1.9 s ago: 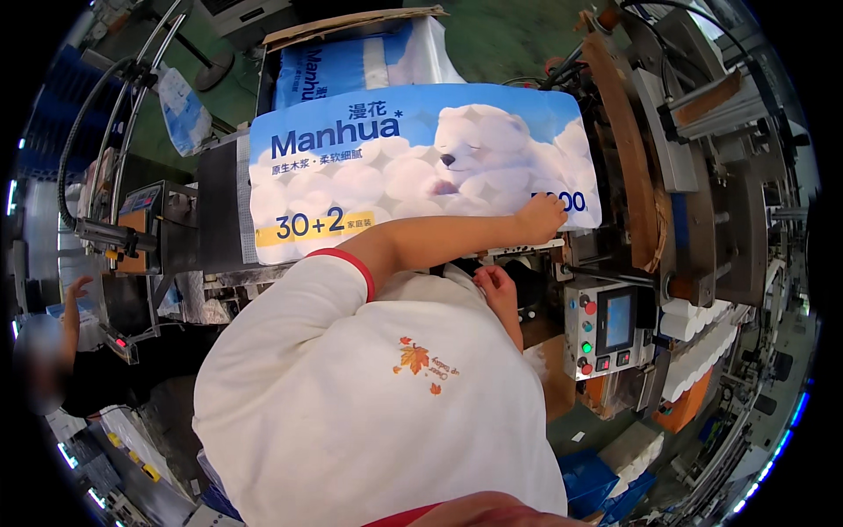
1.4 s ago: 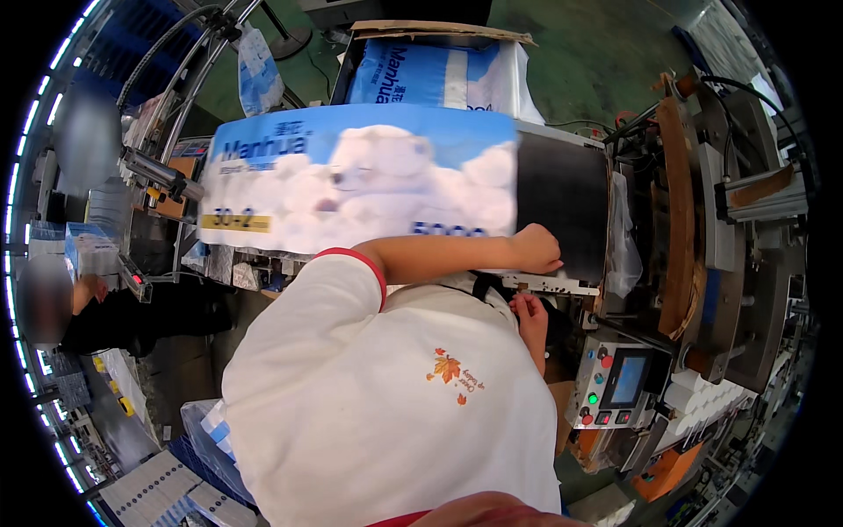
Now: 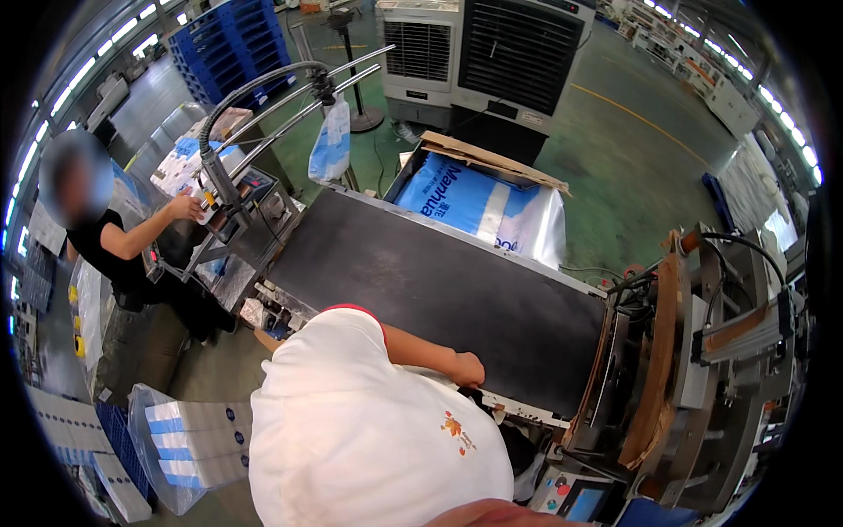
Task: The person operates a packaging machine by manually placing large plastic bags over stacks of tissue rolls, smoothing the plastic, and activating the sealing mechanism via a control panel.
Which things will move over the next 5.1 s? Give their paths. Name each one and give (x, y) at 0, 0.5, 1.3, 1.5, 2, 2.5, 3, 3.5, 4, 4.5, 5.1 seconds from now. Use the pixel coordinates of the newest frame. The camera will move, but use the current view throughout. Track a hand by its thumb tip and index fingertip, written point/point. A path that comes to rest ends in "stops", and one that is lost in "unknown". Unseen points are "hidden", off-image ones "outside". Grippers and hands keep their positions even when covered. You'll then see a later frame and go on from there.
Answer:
blue and white Manhua plastic bag: (481, 208) (481, 208) (518, 225) (570, 297) (540, 354) (490, 337) (500, 325) (542, 338) (565, 351) (572, 363) (572, 363)
left hand: (473, 390)/(469, 383) (511, 333)/(516, 330) (540, 258)/(533, 255) (562, 338)/(551, 333) (521, 448)/(535, 444) (474, 305)/(489, 287) (534, 350)/(557, 343) (602, 311)/(601, 295) (635, 301)/(643, 296) (639, 311)/(647, 303) (635, 326)/(645, 317)
right hand: (520, 460)/(528, 457) (499, 482)/(505, 485) (486, 460)/(484, 461) (535, 428)/(536, 422) (504, 481)/(511, 478) (519, 444)/(524, 443) (565, 376)/(568, 369) (573, 428)/(565, 429) (615, 439)/(614, 435) (627, 449)/(630, 450) (630, 431)/(634, 431)

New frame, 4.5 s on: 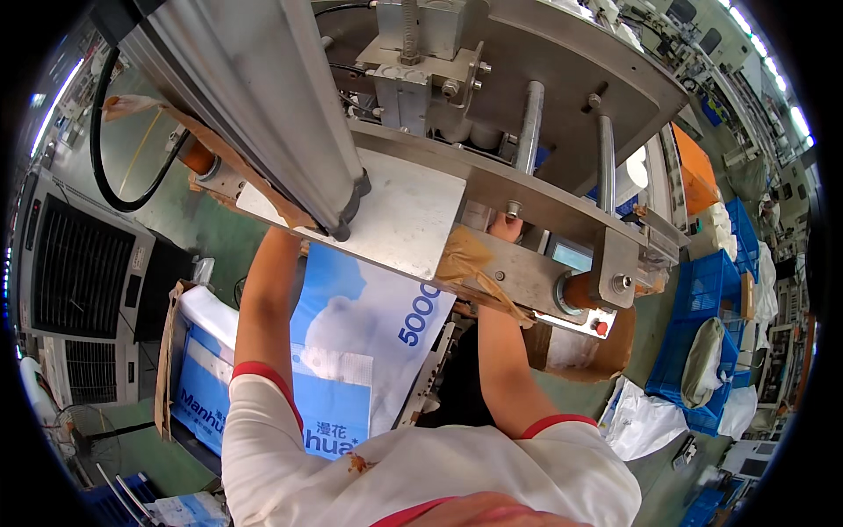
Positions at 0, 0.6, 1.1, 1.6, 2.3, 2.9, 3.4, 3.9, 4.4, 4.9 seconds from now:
blue and white Manhua plastic bag: (362, 336) (361, 337) (342, 343) (346, 341) (350, 338) (343, 346) (337, 362) (332, 368) (330, 377) (325, 381)
left hand: (317, 191)/(310, 176) (335, 198)/(326, 180) (404, 288)/(385, 256) unknown
right hand: (504, 208)/(506, 201) (477, 219)/(480, 205) (467, 285)/(475, 273) (505, 386)/(513, 373) (512, 403)/(513, 401) (507, 379)/(507, 377) (382, 360)/(396, 325) (374, 360)/(391, 322) stops

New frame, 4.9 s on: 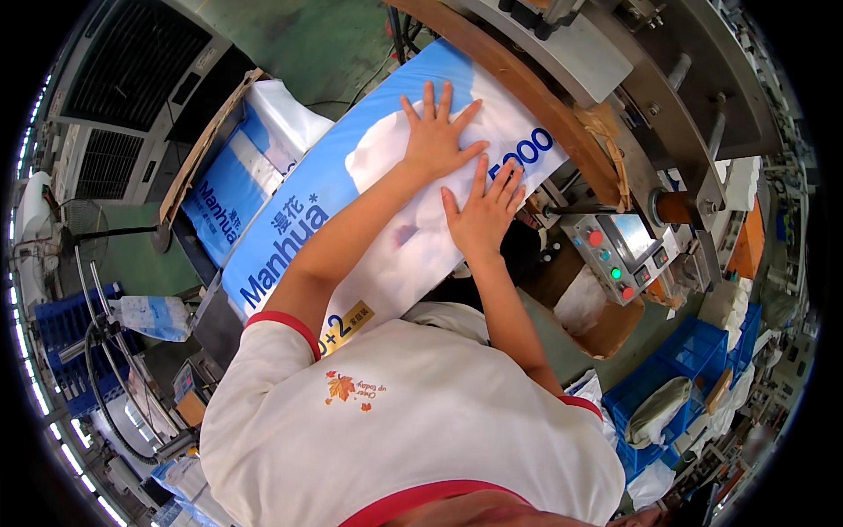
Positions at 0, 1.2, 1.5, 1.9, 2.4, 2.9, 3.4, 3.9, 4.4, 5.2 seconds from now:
blue and white Manhua plastic bag: (382, 198) (340, 264) (342, 309) (359, 322) (376, 256) (408, 215) (350, 283) (286, 342) stops
blue and white Manhua plastic bag: (244, 165) (244, 165) (244, 165) (244, 165) (244, 165) (244, 165) (244, 165) (254, 163) (233, 177) (403, 199)
right hand: (448, 189)/(488, 158) (406, 205)/(467, 163) (407, 199)/(469, 160) (514, 197)/(514, 186) (471, 206)/(479, 226) (509, 179)/(512, 198) (552, 214)/(536, 206) (553, 268)/(544, 262) (536, 242)/(527, 237) (532, 296)/(518, 289)

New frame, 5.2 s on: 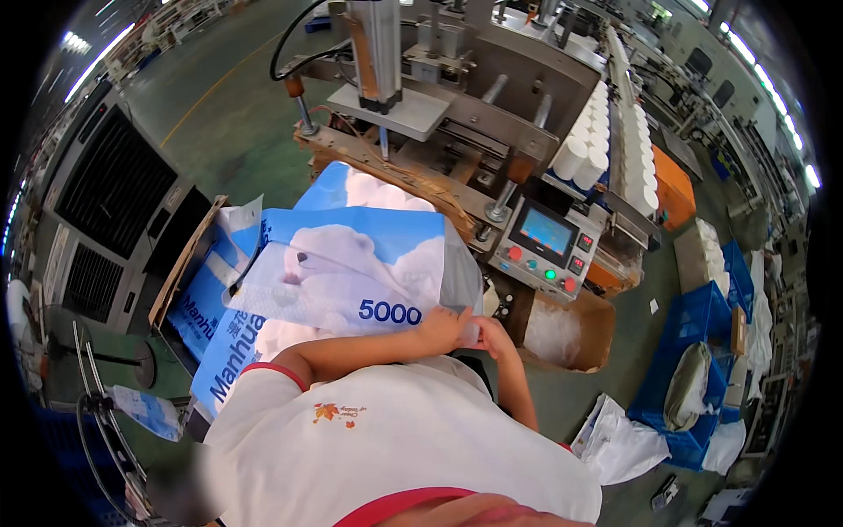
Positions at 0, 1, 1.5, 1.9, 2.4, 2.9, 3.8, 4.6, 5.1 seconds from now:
blue and white Manhua plastic bag: (345, 267) (358, 266) (355, 295) (341, 295) (316, 305) (315, 304) (333, 309) (327, 324) (305, 333)
clear plastic offcut strip: hidden (396, 194) (396, 194) (396, 194) (396, 194) (420, 219) (575, 312) hidden hidden
left hand: (462, 337)/(469, 310) (357, 256)/(346, 228) (348, 314)/(326, 280) (330, 315)/(308, 289) (301, 334)/(285, 314) (302, 336)/(285, 320) (328, 312)/(321, 289) (269, 347)/(246, 337) (277, 366)/(261, 350)
right hand: (474, 314)/(463, 318) (481, 310)/(477, 311) (464, 292)/(464, 291) (447, 282)/(452, 281) (416, 255)/(421, 248) (450, 289)/(449, 273) (567, 303)/(578, 301) (472, 280)/(474, 282) (412, 251)/(406, 245)

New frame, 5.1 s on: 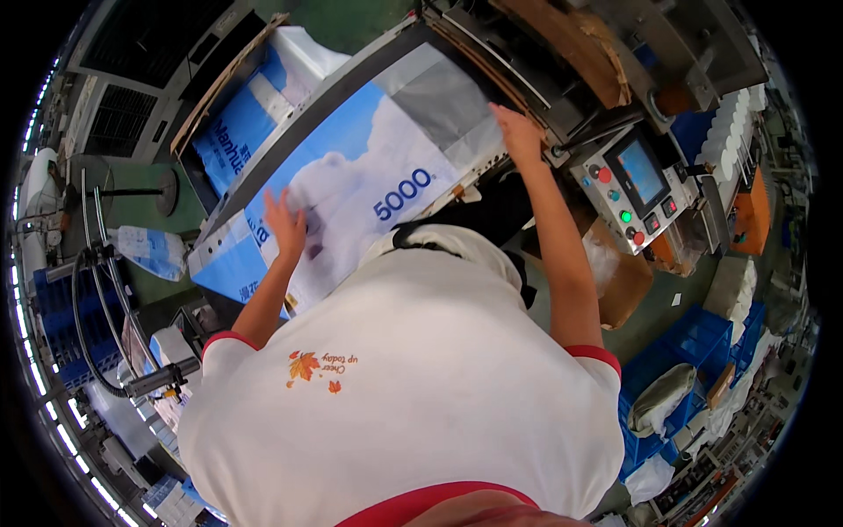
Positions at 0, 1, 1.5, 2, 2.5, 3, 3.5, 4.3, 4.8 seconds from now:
blue and white Manhua plastic bag: (345, 178) (415, 119) (439, 101) (443, 102) (436, 105) stops
left hand: (302, 209)/(288, 188) (428, 19)/(421, 17) outside outside (487, 2)/outside (486, 42)/(483, 12) unknown
right hand: (499, 120)/(493, 112) (565, 124)/(558, 129) (591, 102)/(588, 99) (592, 91)/(590, 89) (585, 72)/(595, 74) (538, 88)/(556, 78) (475, 122)/(494, 102) (477, 119)/(499, 97) (466, 130)/(492, 99)

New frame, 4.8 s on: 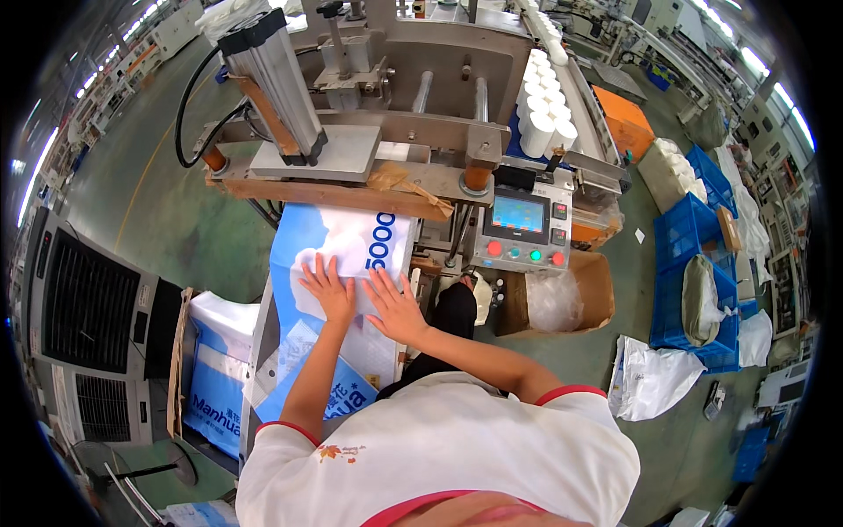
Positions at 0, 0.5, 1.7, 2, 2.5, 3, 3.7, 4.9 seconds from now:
blue and white Manhua plastic bag: (336, 310) (332, 306) (325, 317) (319, 318) (314, 320) (320, 350) (317, 362) (313, 353)
left hand: (353, 277)/(332, 257) (357, 255)/(335, 230) (359, 252)/(336, 227) (362, 250)/(340, 224) (357, 249)/(338, 224) (338, 278)/(317, 253) (337, 275)/(305, 248) (349, 270)/(316, 254)
right hand: (372, 314)/(370, 280) (480, 239)/(487, 240) (468, 254)/(475, 257) (369, 282)/(378, 247) (350, 277)/(364, 237) (333, 318)/(352, 264) (344, 299)/(349, 289) (384, 280)/(401, 296)

